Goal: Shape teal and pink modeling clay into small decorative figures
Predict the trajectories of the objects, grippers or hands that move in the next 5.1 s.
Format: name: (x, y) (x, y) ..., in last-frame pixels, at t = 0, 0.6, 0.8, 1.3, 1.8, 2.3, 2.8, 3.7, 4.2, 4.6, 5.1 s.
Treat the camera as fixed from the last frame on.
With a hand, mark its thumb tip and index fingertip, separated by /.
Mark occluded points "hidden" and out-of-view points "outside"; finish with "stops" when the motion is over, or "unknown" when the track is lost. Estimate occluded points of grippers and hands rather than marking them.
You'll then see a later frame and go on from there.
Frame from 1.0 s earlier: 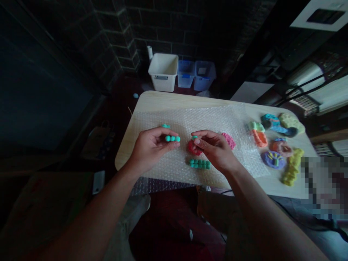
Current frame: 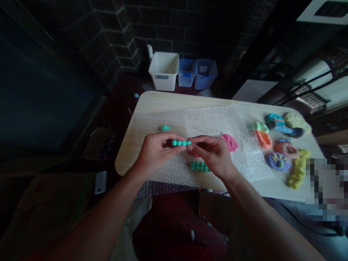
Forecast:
short teal clay bead chain: (181, 143) (185, 139) (186, 140) (183, 142) (181, 143) (182, 143) (176, 148) (175, 151) stops
teal clay lump: (165, 128) (165, 128) (165, 128) (165, 128) (165, 128) (165, 128) (165, 128) (182, 140) (186, 145) stops
left hand: (188, 148)/(186, 142) (183, 143)/(181, 136) (185, 145)/(181, 139) (187, 149)/(184, 139) (188, 148)/(188, 142) (187, 148)/(185, 137) (162, 129)/(164, 122) (185, 141)/(183, 136) (189, 152)/(186, 142) (188, 147)/(187, 146) (186, 144)/(184, 146)
right hand: (187, 149)/(188, 142) (190, 146)/(191, 139) (191, 146)/(192, 140) (189, 148)/(190, 141) (187, 149)/(187, 145) (187, 148)/(187, 142) (181, 148)/(179, 147) (185, 147)/(181, 136) (184, 152)/(181, 144) (182, 150)/(182, 147) (182, 151)/(180, 144)

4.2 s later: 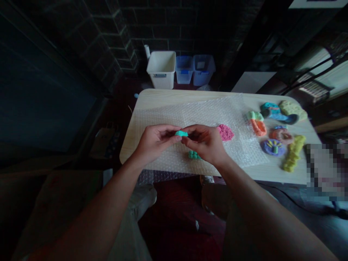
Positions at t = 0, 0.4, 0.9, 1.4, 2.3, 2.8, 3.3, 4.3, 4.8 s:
teal clay lump: (182, 133) (181, 133) (181, 132) (176, 137) (154, 131) hidden hidden hidden (154, 126)
left hand: (184, 139)/(182, 131) (183, 135)/(183, 135) (181, 133)/(180, 135) (181, 139)/(180, 140) (165, 130)/(162, 135) (157, 123)/(162, 126) (156, 125)/(161, 127) (157, 130)/(164, 130) (160, 127)/(160, 122)
right hand: (180, 139)/(178, 133) (178, 138)/(179, 136) (178, 139)/(176, 133) (181, 140)/(177, 140) (206, 116)/(212, 120) (233, 109)/(226, 113) (220, 113)/(218, 118) (208, 116)/(205, 114) (207, 120)/(214, 128)

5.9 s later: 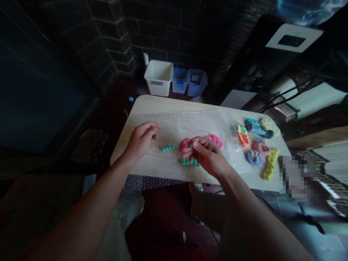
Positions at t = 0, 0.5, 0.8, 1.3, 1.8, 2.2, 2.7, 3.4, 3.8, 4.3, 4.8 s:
teal clay lump: hidden (150, 132) (155, 134) (160, 132) (161, 133) (156, 129) (159, 126) (176, 137) (182, 139) (187, 145) (186, 142)
small teal clay ball: hidden (193, 137) (197, 136) (189, 138) (190, 138) (229, 125) hidden hidden hidden hidden hidden
left hand: (157, 129)/(161, 129) (153, 128)/(159, 124) (156, 139)/(162, 127) (164, 134)/(168, 127) (169, 137)/(165, 131) (164, 129)/(160, 130) (161, 123)/(160, 124) (180, 137)/(179, 139) (188, 141)/(186, 141) (193, 149)/(192, 145) (194, 146)/(192, 143)
right hand: (193, 143)/(189, 146) (194, 138)/(191, 135) (196, 130)/(195, 140) (188, 138)/(184, 135) (188, 141)/(189, 138) (231, 115)/(227, 121) (181, 138)/(178, 138) (177, 141)/(175, 137) (186, 143)/(183, 144) (189, 149)/(190, 149) (191, 148)/(188, 147)

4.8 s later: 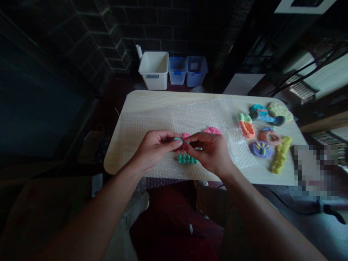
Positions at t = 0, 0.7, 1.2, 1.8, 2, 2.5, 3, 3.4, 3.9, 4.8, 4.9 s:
teal clay lump: (177, 139) (168, 134) (167, 149) (169, 155) (169, 154) (169, 153) (165, 165) (163, 159) stops
small teal clay ball: hidden hidden hidden hidden hidden (203, 158) (200, 158) (197, 158) (194, 157) (197, 158) (197, 159)
left hand: (186, 144)/(184, 140) (169, 133)/(170, 131) (168, 150)/(171, 149) (169, 155)/(175, 158) (169, 154)/(174, 155) (169, 153)/(175, 155) (164, 165)/(170, 168) (163, 162)/(167, 159) (162, 157)/(164, 155) (161, 145)/(162, 145) (162, 145)/(163, 146)
right hand: (183, 146)/(180, 144) (204, 125)/(201, 127) (219, 126)/(216, 127) (221, 134)/(218, 132) (221, 132)/(218, 138) (201, 163)/(198, 154) (213, 151)/(218, 149) (202, 145)/(199, 147) (195, 158)/(191, 154) (230, 134)/(231, 133) (228, 138)/(232, 137)

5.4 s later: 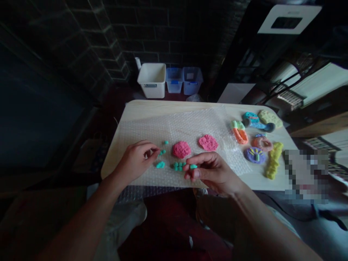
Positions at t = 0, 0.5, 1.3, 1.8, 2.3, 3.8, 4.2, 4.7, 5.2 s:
short teal clay bead chain: (162, 152) (162, 152) (159, 152) (156, 148) (151, 145) (154, 144) (149, 145) (150, 143) (151, 140)
small teal clay ball: (166, 142) (166, 142) (166, 142) (166, 142) hidden (158, 141) (181, 133) (177, 134) (173, 135)
small teal clay ball: (193, 167) (179, 153) hidden hidden hidden hidden hidden hidden hidden
left hand: (159, 151)/(159, 153) (148, 148)/(150, 150) (159, 154)/(159, 150) (159, 149)/(162, 147) (156, 146)/(156, 141) (157, 145)/(159, 146) (154, 145)/(156, 143) (155, 143)/(157, 141) (156, 140)/(158, 137)
right hand: (193, 173)/(189, 162) (180, 153)/(178, 154) (180, 132)/(184, 137) (183, 137)/(178, 133) (166, 140)/(161, 140) (155, 148)/(155, 141) (180, 136)/(178, 133) (176, 133)/(173, 130) (169, 139)/(172, 130)

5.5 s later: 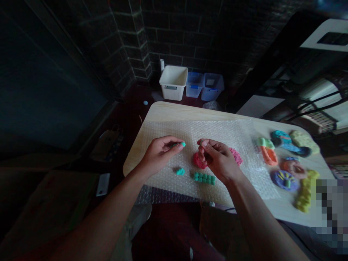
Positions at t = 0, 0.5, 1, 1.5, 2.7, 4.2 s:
small teal clay ball: hidden hidden hidden (200, 150) (210, 148) (211, 149)
left hand: (185, 147)/(185, 143) (186, 146)/(185, 144) (185, 143)/(186, 146) (178, 138)/(184, 143) (178, 139)/(176, 140) (186, 144)/(185, 143)
right hand: (200, 143)/(198, 147) (198, 149)/(196, 149) (199, 144)/(196, 148) (193, 150)/(193, 147) (209, 140)/(207, 148) (212, 142)/(207, 150)

